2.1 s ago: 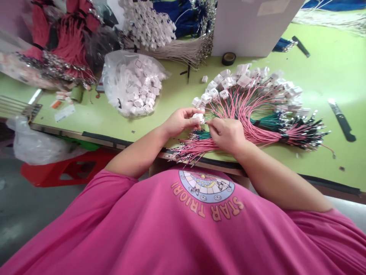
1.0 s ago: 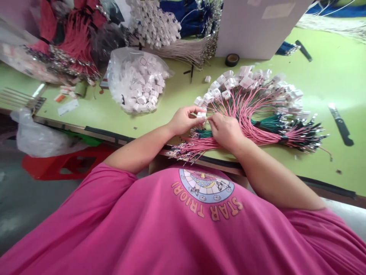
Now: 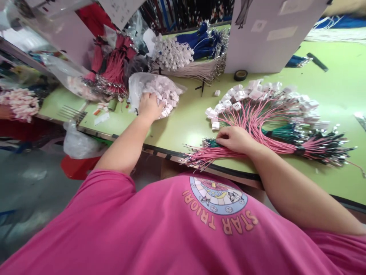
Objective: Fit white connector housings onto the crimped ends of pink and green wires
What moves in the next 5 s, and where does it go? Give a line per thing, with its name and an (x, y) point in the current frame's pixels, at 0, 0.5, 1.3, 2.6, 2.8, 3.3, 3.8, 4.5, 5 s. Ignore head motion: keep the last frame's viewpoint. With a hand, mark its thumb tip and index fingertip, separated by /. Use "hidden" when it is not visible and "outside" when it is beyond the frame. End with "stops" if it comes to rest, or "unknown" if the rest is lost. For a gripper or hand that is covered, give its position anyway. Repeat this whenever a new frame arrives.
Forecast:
handful of white connector housings: (160, 97) (164, 103) (186, 118) (182, 115) stops
green crimped wire: hidden hidden (214, 138) (221, 129) (221, 129) (219, 134) (219, 130) (220, 124) (222, 127)
left hand: (164, 102)/(156, 95) (169, 99)/(165, 95) (188, 120)/(189, 105) (215, 134)/(215, 125) (215, 135)/(216, 126) (215, 140)/(217, 131) (216, 136)/(215, 127) (215, 128)/(214, 122) (214, 127)/(214, 121)
right hand: (219, 139)/(217, 142) (221, 131)/(219, 134) (218, 136)/(214, 138) (225, 130)/(225, 136) (224, 130)/(224, 137) (220, 133)/(221, 139) (222, 131)/(219, 135) (217, 136)/(215, 137) (217, 151)/(215, 155)

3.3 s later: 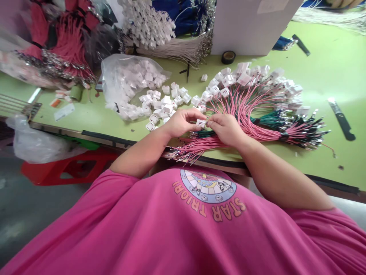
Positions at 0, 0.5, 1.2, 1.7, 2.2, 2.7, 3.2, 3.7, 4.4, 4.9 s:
white connector housing: (201, 123) (200, 119) (198, 111) (198, 113) (200, 115) (200, 115) (204, 121) (196, 98) hidden hidden
white connector housing: hidden hidden hidden hidden hidden hidden hidden hidden (180, 116) (198, 116)
green crimped wire: (208, 124) (208, 119) (209, 113) (210, 116) (211, 114) (211, 114) hidden hidden hidden hidden
pink crimped wire: hidden hidden hidden (199, 142) (208, 122) (211, 118) (210, 122) hidden hidden hidden
green crimped wire: hidden hidden hidden hidden hidden hidden hidden hidden (203, 128) (208, 117)
left hand: (204, 131)/(205, 120) (204, 126)/(204, 117) (204, 117)/(202, 110) (203, 116)/(202, 109) (203, 115)/(203, 111) (203, 113)/(202, 111) (209, 120)/(207, 118) (193, 102)/(193, 92) (182, 123)/(180, 117) (202, 123)/(203, 113)
right hand: (208, 122)/(210, 130) (211, 120)/(208, 125) (206, 127)/(204, 127) (206, 142)/(204, 147) (208, 128)/(201, 131) (217, 118)/(211, 119) (210, 122)/(210, 125) (208, 130)/(207, 133) (207, 126)/(202, 127) (212, 120)/(209, 123)

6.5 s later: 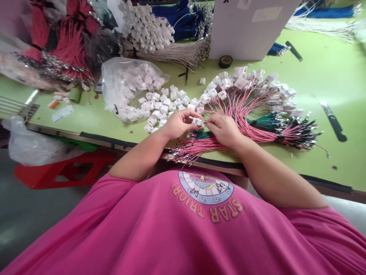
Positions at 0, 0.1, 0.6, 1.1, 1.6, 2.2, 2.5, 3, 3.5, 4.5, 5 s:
white connector housing: (197, 121) (198, 122) (196, 116) (196, 117) (197, 117) (200, 123) (200, 119) (201, 122) (201, 107) hidden hidden
pink crimped wire: hidden hidden hidden (199, 142) (205, 123) (207, 125) (207, 122) (206, 124) hidden hidden hidden
left hand: (201, 129)/(199, 119) (201, 130)/(200, 120) (201, 124)/(199, 115) (201, 122)/(198, 115) (203, 122)/(200, 115) (204, 130)/(201, 120) (204, 127)/(201, 118) (206, 130)/(204, 121) (202, 114)/(204, 105) (197, 119)/(197, 115) (202, 125)/(201, 118)
right hand: (208, 123)/(207, 128) (207, 123)/(206, 128) (206, 126)/(204, 126) (203, 142)/(200, 146) (209, 124)/(208, 129) (209, 126)/(210, 133) (209, 125)/(209, 132) (206, 125)/(204, 130) (206, 133)/(205, 135) (206, 125)/(202, 127) (210, 121)/(209, 129)

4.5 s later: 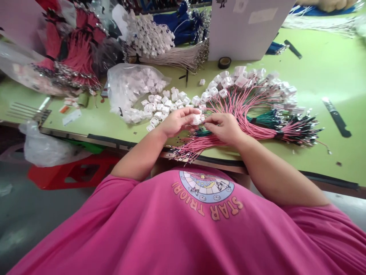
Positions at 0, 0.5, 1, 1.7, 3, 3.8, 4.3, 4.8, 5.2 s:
white connector housing: (196, 119) (198, 120) (198, 121) (195, 117) (197, 118) (197, 119) (198, 120) (198, 119) (203, 96)
green crimped wire: (204, 122) (206, 119) (205, 121) (207, 117) (208, 116) hidden hidden hidden hidden
pink crimped wire: hidden hidden hidden (201, 136) (209, 119) (205, 121) (206, 121) (205, 121) hidden
left hand: (197, 118)/(197, 115) (201, 124)/(201, 118) (201, 125)/(201, 118) (199, 119)/(199, 114) (199, 117)/(199, 114) (203, 121)/(199, 116) (201, 122)/(199, 118) (203, 122)/(199, 117) (199, 101)/(202, 94)
right hand: (206, 124)/(202, 126) (210, 120)/(210, 128) (207, 122)/(205, 127) (204, 135)/(203, 138) (217, 118)/(212, 119) (210, 121)/(204, 124) (209, 124)/(206, 127) (208, 121)/(205, 125) (206, 128)/(205, 130)

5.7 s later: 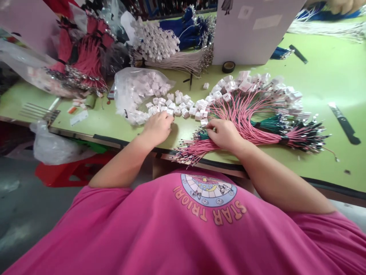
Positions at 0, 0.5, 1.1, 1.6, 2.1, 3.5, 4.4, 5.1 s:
white connector housing: hidden (166, 125) (199, 124) (201, 126) (201, 126) (199, 122) stops
green crimped wire: hidden (206, 127) (208, 125) (209, 127) (209, 126) (213, 123) (210, 120) hidden
pink crimped wire: hidden hidden hidden hidden hidden (203, 143) (209, 125) (211, 123)
left hand: (169, 128)/(171, 122) (169, 129)/(168, 121) (200, 124)/(202, 122) (203, 125)/(202, 123) (203, 125)/(201, 123) (203, 127)/(200, 121) (202, 125)/(200, 120) (201, 124)/(199, 118)
right hand: (209, 130)/(204, 130) (210, 128)/(205, 130) (212, 125)/(209, 131) (212, 126)/(213, 134) (213, 125)/(214, 133) (210, 151)/(211, 154) (214, 127)/(208, 129) (217, 123)/(216, 129)

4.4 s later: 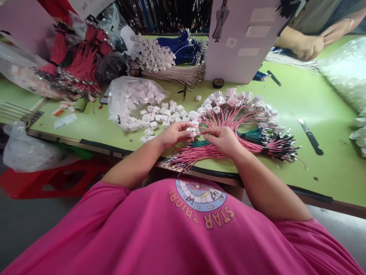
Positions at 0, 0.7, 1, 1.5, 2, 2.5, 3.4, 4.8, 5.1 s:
white connector housing: hidden hidden hidden hidden hidden hidden (167, 125) (192, 134) (194, 136)
left hand: (194, 134)/(192, 129) (193, 133)/(191, 127) (193, 132)/(190, 127) (195, 136)/(193, 130) (197, 136)/(194, 131) (200, 139)/(195, 132) (168, 129)/(166, 123) (198, 143)/(196, 132) (199, 143)/(198, 135)
right hand: (205, 136)/(200, 138) (208, 132)/(207, 137) (208, 133)/(206, 138) (205, 135)/(203, 139) (203, 134)/(202, 140) (200, 137)/(199, 141) (203, 139)/(200, 143) (205, 136)/(203, 140) (202, 136)/(200, 140)

